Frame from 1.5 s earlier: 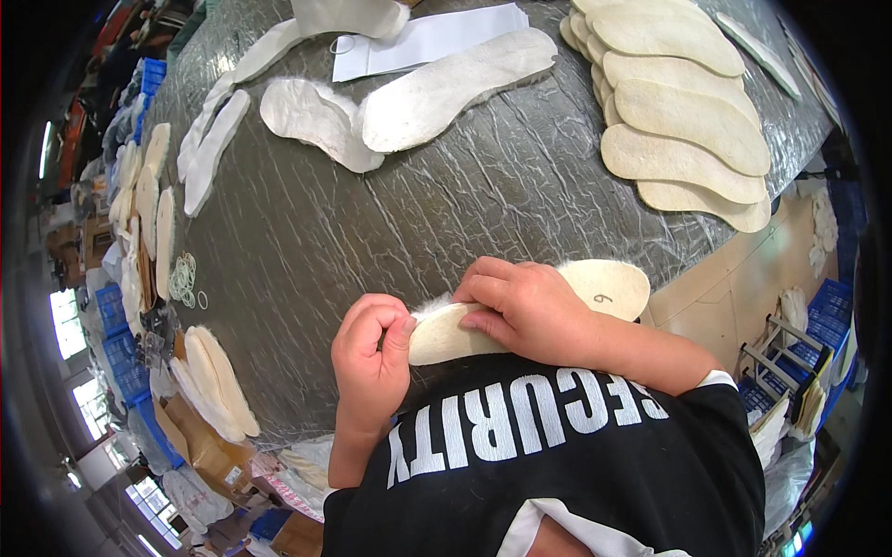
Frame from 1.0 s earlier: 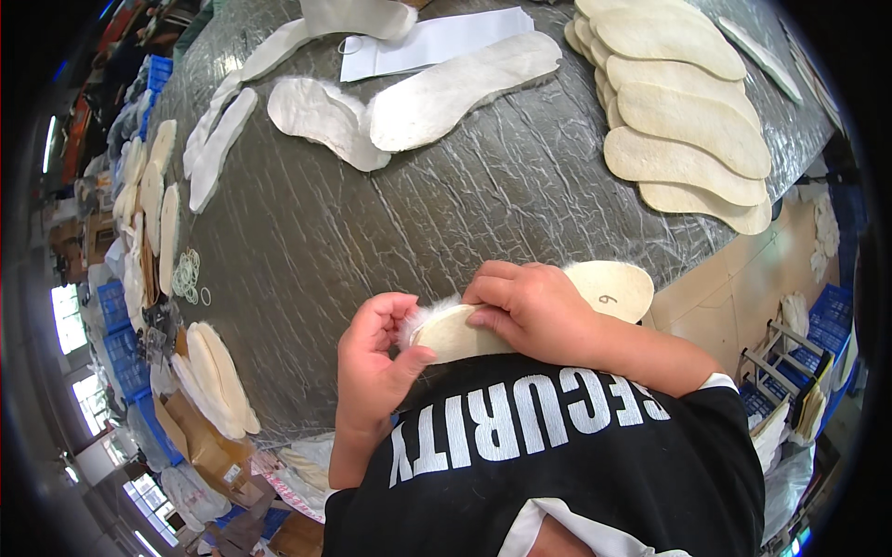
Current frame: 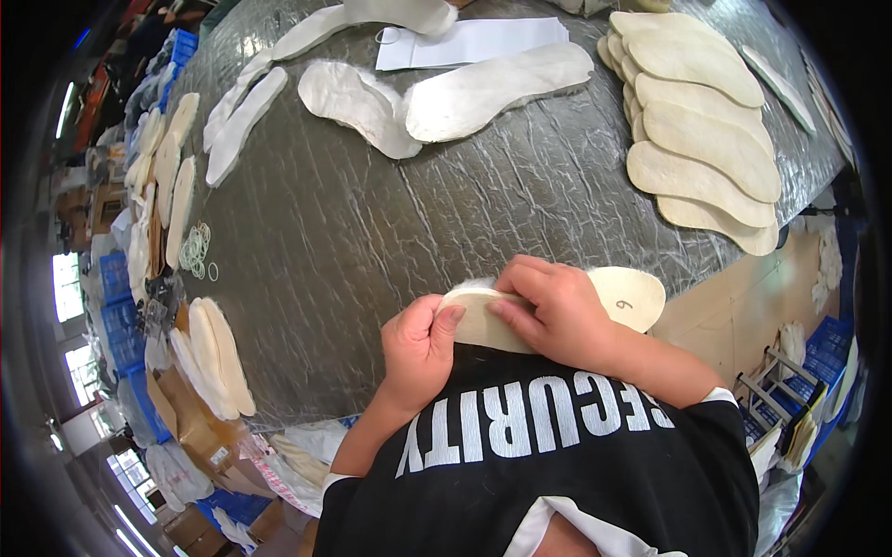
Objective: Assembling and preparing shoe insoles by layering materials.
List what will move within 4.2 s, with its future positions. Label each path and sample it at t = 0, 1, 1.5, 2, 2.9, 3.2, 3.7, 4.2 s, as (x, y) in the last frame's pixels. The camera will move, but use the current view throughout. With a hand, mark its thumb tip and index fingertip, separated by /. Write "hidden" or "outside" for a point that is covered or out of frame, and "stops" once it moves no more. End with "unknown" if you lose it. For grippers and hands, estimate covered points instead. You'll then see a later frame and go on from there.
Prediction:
layered beige insole with white fur: (544, 309) (527, 297) (530, 323) (531, 327) stops
left hand: (458, 313)/(451, 304) (406, 293)/(382, 266) (499, 328)/(492, 314) (523, 338)/(519, 322) (522, 336)/(525, 327) (519, 349)/(528, 342) (506, 354)/(523, 345) (517, 351)/(526, 341)
right hand: (496, 311)/(503, 295) (589, 340)/(526, 283) (586, 360)/(518, 317) (555, 291)/(507, 319) (536, 287)/(500, 320) (536, 298)/(503, 327) (533, 305)/(503, 325) (538, 310)/(505, 332)

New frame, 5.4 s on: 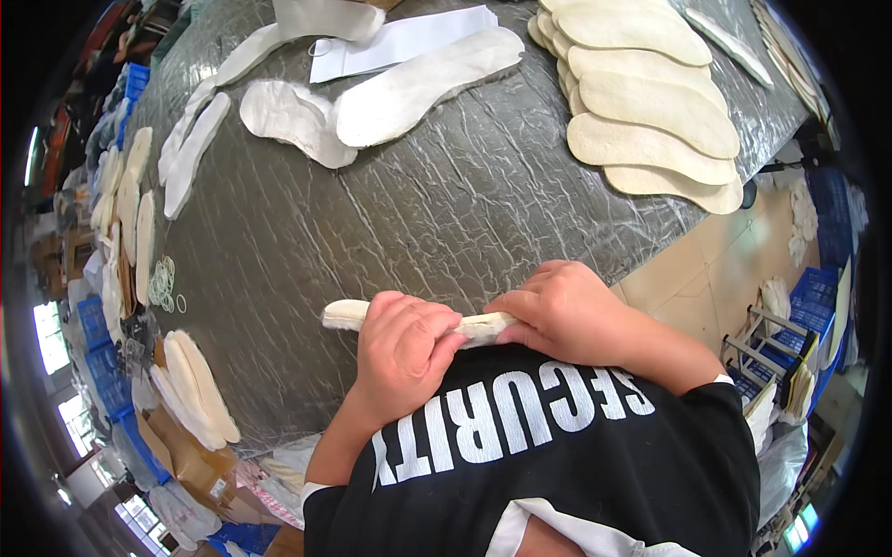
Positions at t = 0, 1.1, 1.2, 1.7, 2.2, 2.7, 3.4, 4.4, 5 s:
layered beige insole with white fur: (474, 329) (464, 326) (464, 330) (457, 327) (462, 320) (462, 308) (472, 294) (478, 335) (422, 294)
left hand: (461, 340)/(453, 323) (452, 325)/(443, 323) (456, 327)/(445, 322) (432, 333)/(421, 326) (428, 327)/(405, 303) (392, 302)/(389, 294) (438, 338)/(430, 290) (424, 395)/(415, 392) (390, 354)/(368, 323)
right hand: (507, 338)/(500, 316) (490, 327)/(490, 313) (480, 328)/(491, 317) (482, 321)/(499, 312) (470, 312)/(478, 302) (475, 282)/(476, 275) (467, 338)/(436, 297) (511, 297)/(532, 302) (429, 336)/(403, 330)

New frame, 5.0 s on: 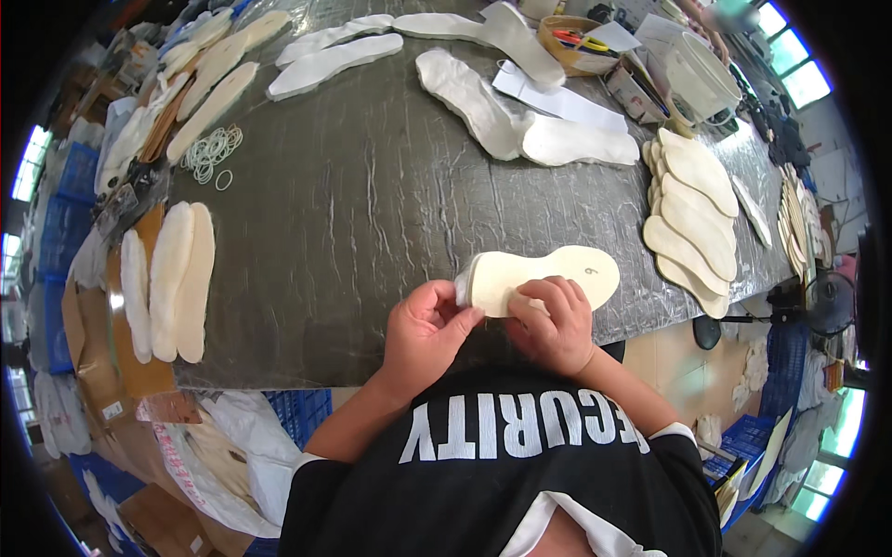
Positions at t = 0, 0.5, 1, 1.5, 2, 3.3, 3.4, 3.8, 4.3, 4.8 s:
layered beige insole with white fur: (537, 280) (507, 281) (500, 295) (467, 283) (472, 283) hidden hidden hidden hidden hidden
flat beige insole: (700, 234) (700, 234) (700, 234) (700, 234) (700, 234) (697, 228) (699, 227) (725, 218) (621, 257) (568, 296)
left hand: (478, 323)/(468, 288) (445, 295)/(426, 272) (431, 285)/(426, 273) (434, 314)/(399, 249) (409, 298)/(406, 265) (567, 274)/(581, 260) (578, 282)/(593, 269) (622, 255)/(631, 236) (579, 217)/(580, 210) (467, 199)/(468, 184)
right hand: (510, 323)/(508, 303) (454, 267)/(462, 253) (427, 271)/(435, 259) (471, 346)/(460, 268) (575, 254)/(552, 231) (652, 229)/(657, 216) (656, 227)/(659, 218) (728, 217)/(724, 217) (563, 305)/(570, 292) (516, 155)/(520, 148)

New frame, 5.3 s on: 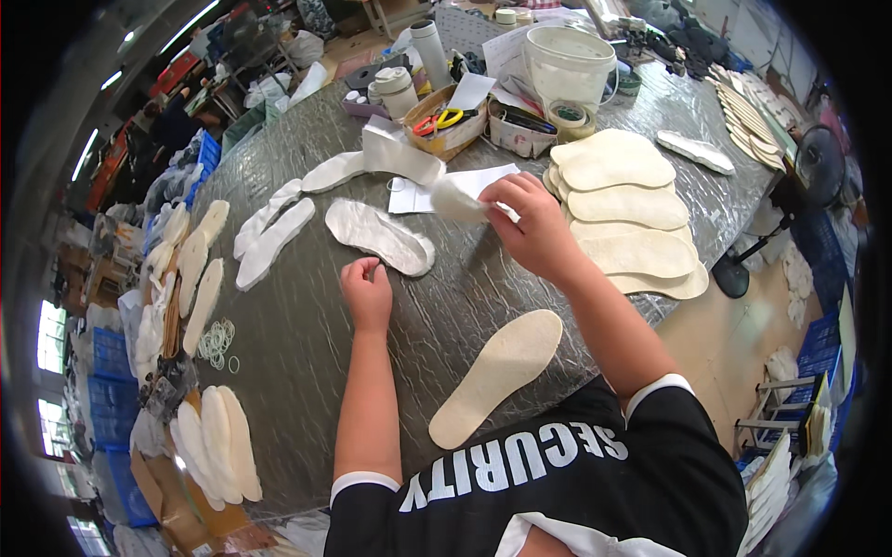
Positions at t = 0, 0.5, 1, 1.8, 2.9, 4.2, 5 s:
flat beige insole: (499, 373) (499, 373) (499, 373) (485, 412) (421, 378) (426, 384) (430, 383)
white furry insole liner: (463, 201) (455, 325) (430, 352) (412, 386) (454, 346) (464, 354) (469, 349)
left hand: (379, 271)/(372, 261) (412, 361)/(432, 316) (387, 387)/(381, 378) (381, 426)/(373, 397) (423, 423)/(402, 387) (430, 426)/(414, 385) (439, 425)/(419, 385)
right hand: (491, 212)/(488, 203) (452, 288)/(441, 276) (532, 277)/(521, 264) (556, 374)/(538, 377) (461, 333)/(465, 337) stops

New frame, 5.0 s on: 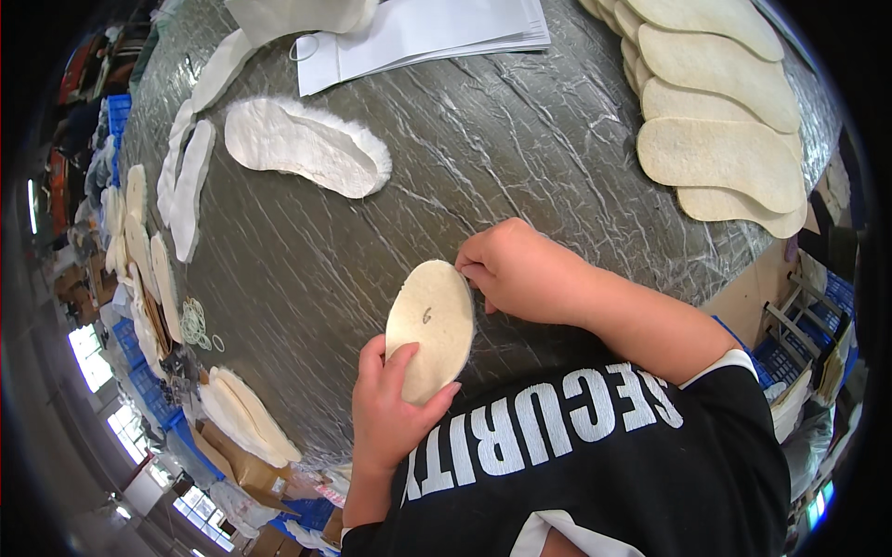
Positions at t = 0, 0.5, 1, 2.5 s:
white furry insole liner: (471, 317) (469, 337) (466, 356) hidden
right hand: (466, 269)/(466, 274) (467, 276)/(461, 259) (471, 264)/(467, 258) (470, 315)/(475, 292)

